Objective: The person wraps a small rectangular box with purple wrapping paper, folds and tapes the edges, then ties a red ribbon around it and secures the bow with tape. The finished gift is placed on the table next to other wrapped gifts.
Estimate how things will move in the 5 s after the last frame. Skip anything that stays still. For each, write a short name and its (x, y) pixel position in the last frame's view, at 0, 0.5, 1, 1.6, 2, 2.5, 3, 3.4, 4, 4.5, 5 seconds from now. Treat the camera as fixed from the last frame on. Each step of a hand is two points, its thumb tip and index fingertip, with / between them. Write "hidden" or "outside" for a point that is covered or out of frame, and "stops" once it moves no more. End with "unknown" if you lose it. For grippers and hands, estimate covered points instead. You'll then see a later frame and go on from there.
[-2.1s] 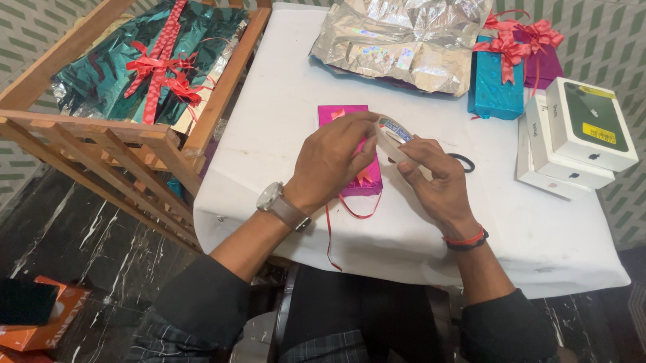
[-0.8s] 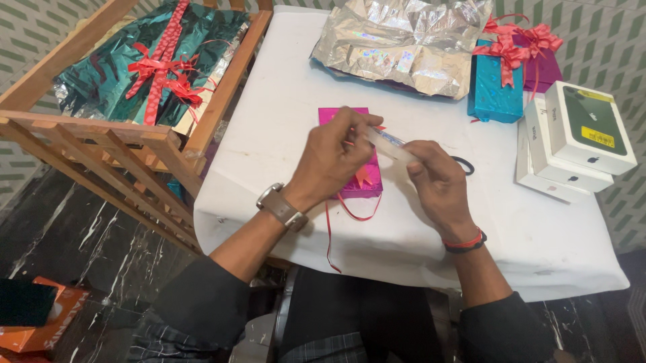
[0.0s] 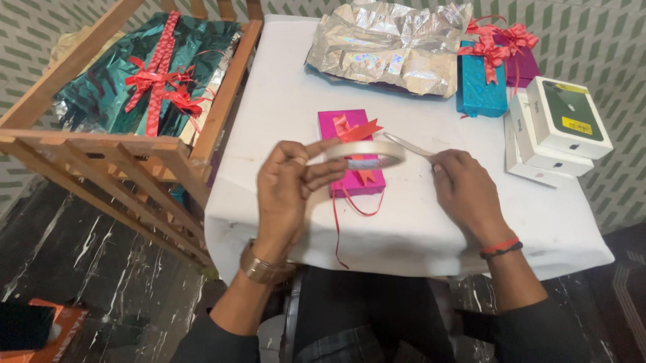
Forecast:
roll of clear tape: (365, 154) (267, 133) (278, 144) (271, 150) (271, 150) (270, 152) (251, 148) (349, 157) (448, 166) stops
black-handled scissors: (424, 153) (434, 158) (291, 217) (275, 202) (274, 199) (295, 186) (303, 122) (461, 130) (475, 158) (448, 158) (448, 162)
small piece of clear tape: hidden hidden hidden hidden hidden hidden hidden (266, 152) (280, 151) (285, 147) (297, 151)
left hand: (298, 153)/(308, 157) (231, 140)/(238, 140) (245, 150)/(254, 149) (248, 153)/(256, 155) (247, 153)/(256, 156) (246, 154)/(255, 156) (239, 157)/(246, 156) (264, 154)/(269, 154) (276, 156)/(281, 152) (280, 153)/(284, 150) (287, 155)/(291, 148)
right hand: (439, 169)/(436, 159) (437, 178)/(444, 150) (297, 236)/(286, 228) (280, 214)/(269, 213) (279, 212)/(269, 210) (281, 206)/(287, 186) (299, 147)/(308, 132) (453, 154)/(462, 149) (477, 177)/(483, 153) (468, 172)/(460, 155) (328, 146)/(323, 134)

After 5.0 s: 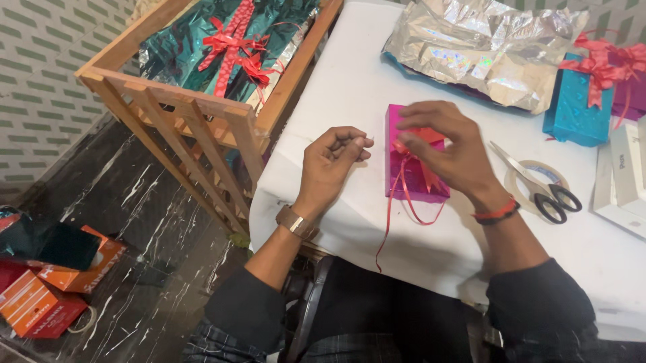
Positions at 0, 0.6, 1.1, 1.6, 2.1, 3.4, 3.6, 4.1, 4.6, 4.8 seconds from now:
small piece of clear tape: (368, 139) (371, 139) (373, 138) (386, 125) (400, 118) (397, 122) (398, 121) (398, 123) (399, 123) (404, 123)
left hand: (358, 142)/(362, 135) (362, 141)/(365, 136) (363, 142)/(366, 135) (378, 135)/(375, 127) (391, 124)/(388, 116) (395, 125)/(393, 118) (395, 125)/(396, 117) (397, 127)/(397, 121) stops
right hand: (407, 139)/(406, 125) (379, 144)/(379, 131) (384, 143)/(384, 134) (399, 125)/(400, 117) (412, 119)/(414, 113) (404, 127)/(404, 122) (404, 127)/(404, 123) (404, 128)/(406, 120) (407, 129)/(406, 119) (409, 129)/(408, 124)

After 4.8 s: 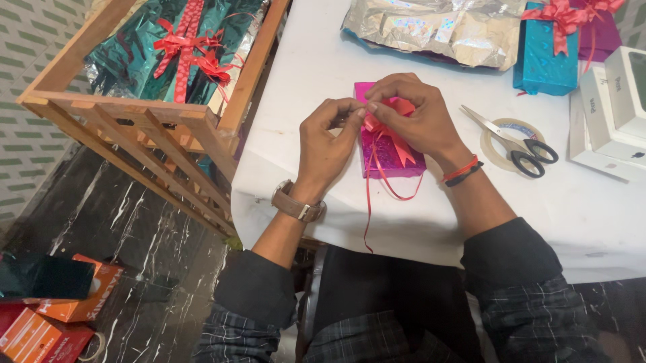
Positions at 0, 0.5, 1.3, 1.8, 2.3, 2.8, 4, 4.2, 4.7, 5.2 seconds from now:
red ribbon bow: (381, 124) (381, 124) (388, 97) (398, 81) (399, 83) (385, 85) (386, 84) (387, 84) (386, 81) (382, 77)
small piece of clear tape: (366, 105) (415, 66) hidden hidden hidden hidden hidden hidden hidden hidden
left hand: (363, 111)/(362, 104) (372, 112)/(362, 100) (382, 105)/(375, 76) (393, 98)/(388, 78) (386, 93)/(381, 90) (372, 90)/(353, 64) (379, 92)/(368, 70) (380, 92)/(369, 70) (381, 90)/(370, 68) (372, 83)/(359, 64)
right hand: (373, 111)/(372, 105) (420, 69)/(416, 68) (393, 105)/(400, 58) (399, 91)/(413, 49) (400, 90)/(416, 46) (419, 70)/(440, 34) (393, 89)/(397, 88) (392, 90)/(399, 88) (396, 86)/(396, 84) (407, 76)/(406, 72)

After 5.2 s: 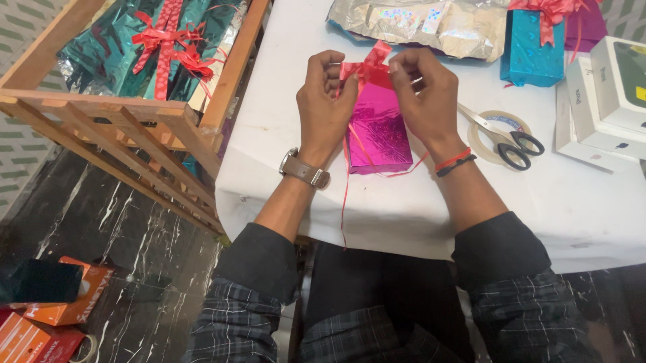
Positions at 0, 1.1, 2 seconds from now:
red ribbon bow: (365, 69) (356, 64) (404, 60)
left hand: (357, 76)/(343, 56) (348, 73)/(334, 54) (363, 97)/(347, 95)
right hand: (391, 67)/(391, 64) (364, 92)/(365, 71) (411, 63)/(405, 67)

